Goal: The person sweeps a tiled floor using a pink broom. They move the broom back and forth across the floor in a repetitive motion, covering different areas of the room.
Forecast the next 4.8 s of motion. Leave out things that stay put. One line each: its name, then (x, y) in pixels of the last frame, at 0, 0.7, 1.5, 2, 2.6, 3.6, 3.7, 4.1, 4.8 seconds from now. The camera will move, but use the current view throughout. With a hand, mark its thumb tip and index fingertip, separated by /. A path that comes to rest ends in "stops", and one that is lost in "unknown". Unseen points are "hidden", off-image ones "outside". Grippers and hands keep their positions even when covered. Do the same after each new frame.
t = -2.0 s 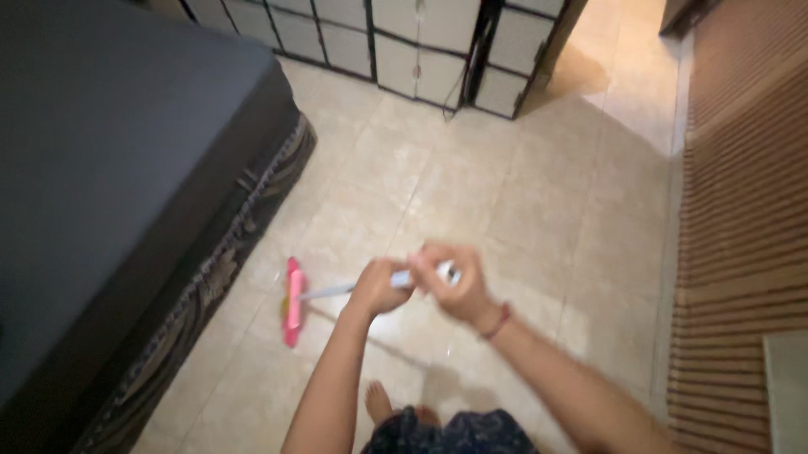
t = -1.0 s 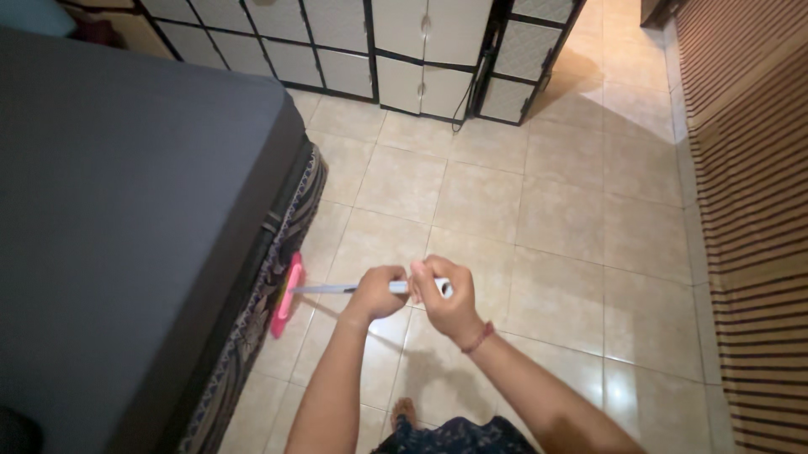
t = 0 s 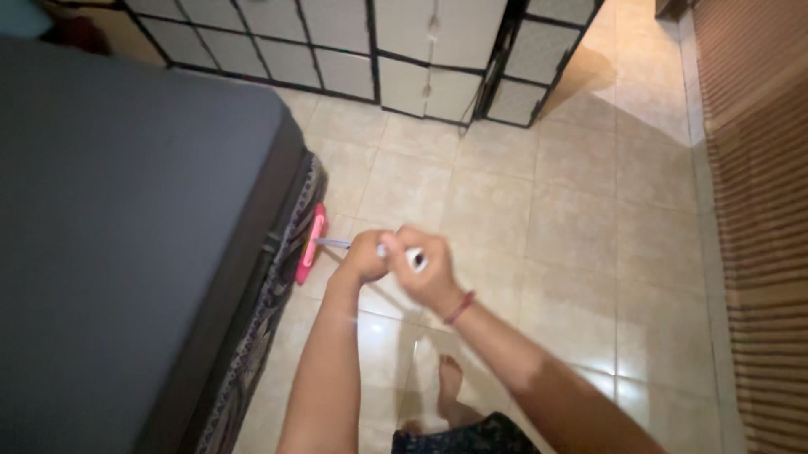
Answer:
pink broom with a silver handle: (336, 243) (472, 205) (462, 178) (463, 221) (553, 257) outside outside outside outside
left hand: (411, 251)/(408, 243) (488, 202)/(495, 189) (470, 193)/(479, 187) (514, 237)/(525, 223) (552, 305)/(549, 293) outside outside outside outside
right hand: (394, 232)/(395, 246) (435, 178)/(452, 200) (418, 157)/(448, 183) (477, 152)/(493, 176) (513, 289)/(516, 307) outside outside outside outside

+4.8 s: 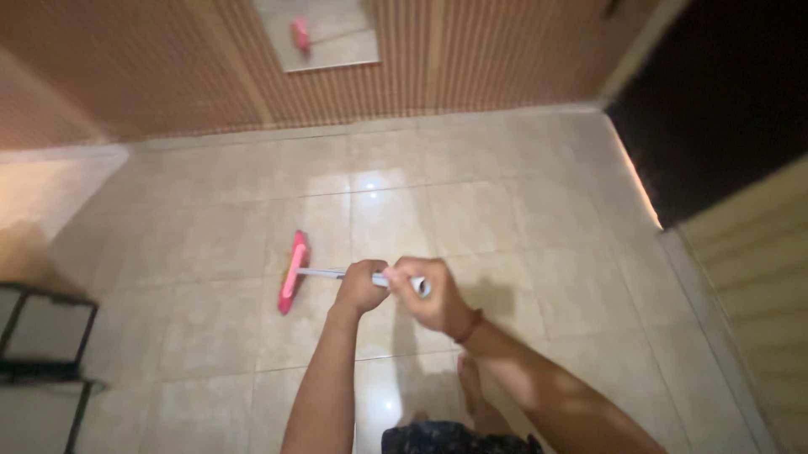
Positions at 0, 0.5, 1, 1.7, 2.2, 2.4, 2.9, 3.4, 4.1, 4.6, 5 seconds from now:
pink broom with a silver handle: (328, 272) (554, 238) (532, 246) (687, 280) (531, 229) (554, 219) (637, 192) (492, 192) (632, 189) (539, 182) (670, 151)
left hand: (402, 277)/(395, 273) (584, 231)/(580, 231) (567, 250)/(561, 242) (699, 267)/(702, 271) (581, 266)/(574, 264) (620, 245)/(612, 248) (649, 203)/(647, 189) (546, 209)/(539, 213) (630, 179)/(636, 181) (589, 198)/(577, 205) (684, 173)/(685, 162)
right hand: (392, 264)/(395, 283) (519, 206)/(530, 222) (584, 211)/(584, 236) (703, 252)/(720, 275) (627, 240)/(619, 260) (702, 207)/(685, 219) (641, 156)/(650, 170) (599, 169)/(597, 182) (644, 148)/(656, 162) (650, 145)/(652, 166) (727, 108)/(721, 124)

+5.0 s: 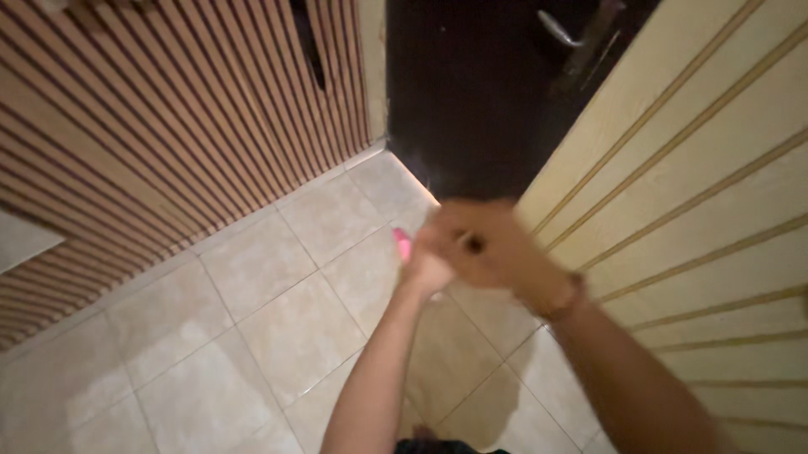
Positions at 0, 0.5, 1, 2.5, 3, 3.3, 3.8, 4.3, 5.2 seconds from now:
pink broom with a silver handle: (432, 252) (360, 286) (354, 281) (389, 187) (322, 247) (397, 213) (307, 291) (351, 264) (311, 302)
left hand: (466, 249)/(467, 234) (427, 263)/(421, 265) (441, 244)/(437, 236) (417, 185)/(414, 178) (400, 224)/(397, 224) (428, 202)/(421, 195) (375, 255)/(368, 263) (429, 225)/(426, 226) (386, 280)/(382, 285)
right hand: (433, 238)/(440, 249) (418, 228)/(430, 250) (443, 180)/(450, 212) (350, 175)/(372, 178) (384, 171)/(396, 187) (377, 175)/(389, 183) (350, 215)/(366, 234) (439, 161)/(446, 191) (384, 251)/(396, 271)

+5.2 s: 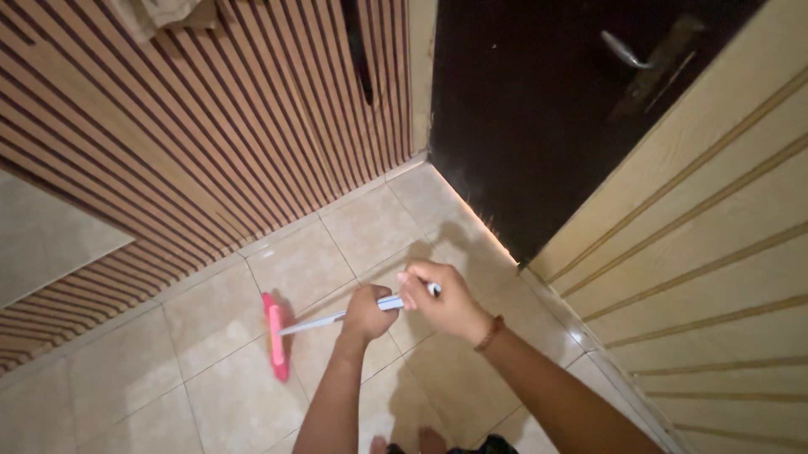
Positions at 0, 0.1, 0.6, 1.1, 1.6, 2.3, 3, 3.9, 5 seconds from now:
pink broom with a silver handle: (328, 319) (333, 316) (407, 298) (287, 332) (372, 308) (286, 364) (455, 319) outside outside
left hand: (401, 301)/(397, 305) (409, 291)/(403, 296) (442, 275)/(437, 255) (366, 308)/(360, 306) (408, 274)/(419, 266) (374, 343)/(367, 347) (473, 313)/(468, 282) (340, 403)/(326, 394) outside
right hand: (401, 273)/(412, 293) (410, 255)/(420, 276) (373, 293)/(390, 294) (328, 300)/(340, 310) (341, 309)/(356, 322) (378, 323)/(381, 337) (435, 314)/(442, 322) (167, 416)/(206, 431) outside

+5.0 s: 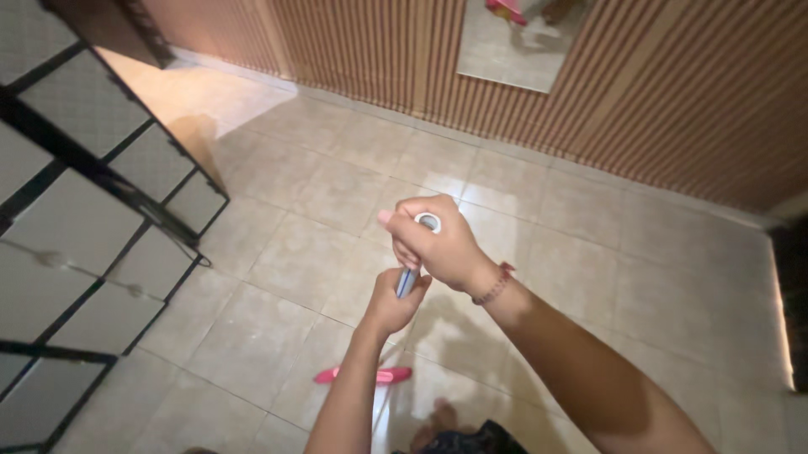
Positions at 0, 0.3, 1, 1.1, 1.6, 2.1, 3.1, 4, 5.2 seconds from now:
pink broom with a silver handle: (401, 290) (377, 287) (355, 308) (349, 304) (304, 291) (280, 301) (577, 339) (516, 253) (658, 339)
left hand: (430, 275)/(416, 287) (409, 277)/(406, 263) (381, 295)/(375, 302) (375, 285)/(370, 287) (348, 279)/(349, 273) (321, 294)/(321, 286) (616, 340)/(616, 334) (553, 301)/(552, 283) (640, 354)/(662, 328)
right hand: (383, 210)/(410, 244) (353, 282)/(372, 299) (332, 240)/(357, 273) (321, 260)/(346, 286) (253, 279)/(282, 296) (225, 268)/(252, 293) (563, 287)/(571, 300) (634, 296)/(615, 305) (757, 324)/(735, 350)

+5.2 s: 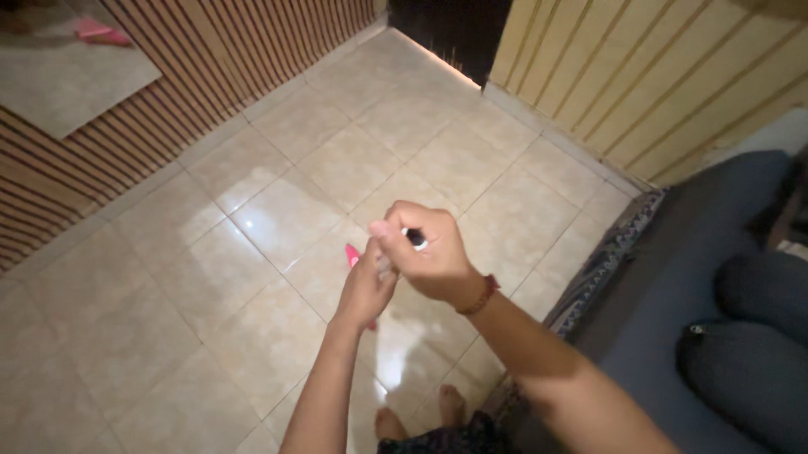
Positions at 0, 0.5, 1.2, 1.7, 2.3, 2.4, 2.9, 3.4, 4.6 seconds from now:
pink broom with a silver handle: (381, 265) (514, 235) (380, 267) (420, 194) (247, 272) (240, 265) (386, 133) (323, 180) (358, 114)
left hand: (400, 264)/(393, 233) (527, 238)/(533, 215) (405, 247)/(407, 234) (455, 191)/(461, 184) (314, 250)/(316, 243) (309, 251)/(308, 249) (419, 140)/(418, 128) (372, 172)/(371, 159) (367, 131)/(365, 124)
right hand: (383, 225)/(397, 250) (501, 224)/(509, 235) (351, 219)/(365, 238) (381, 171)/(398, 189) (290, 196)/(306, 224) (297, 199)/(305, 227) (329, 70)/(357, 95) (353, 102)/(364, 129) (357, 43)/(368, 65)

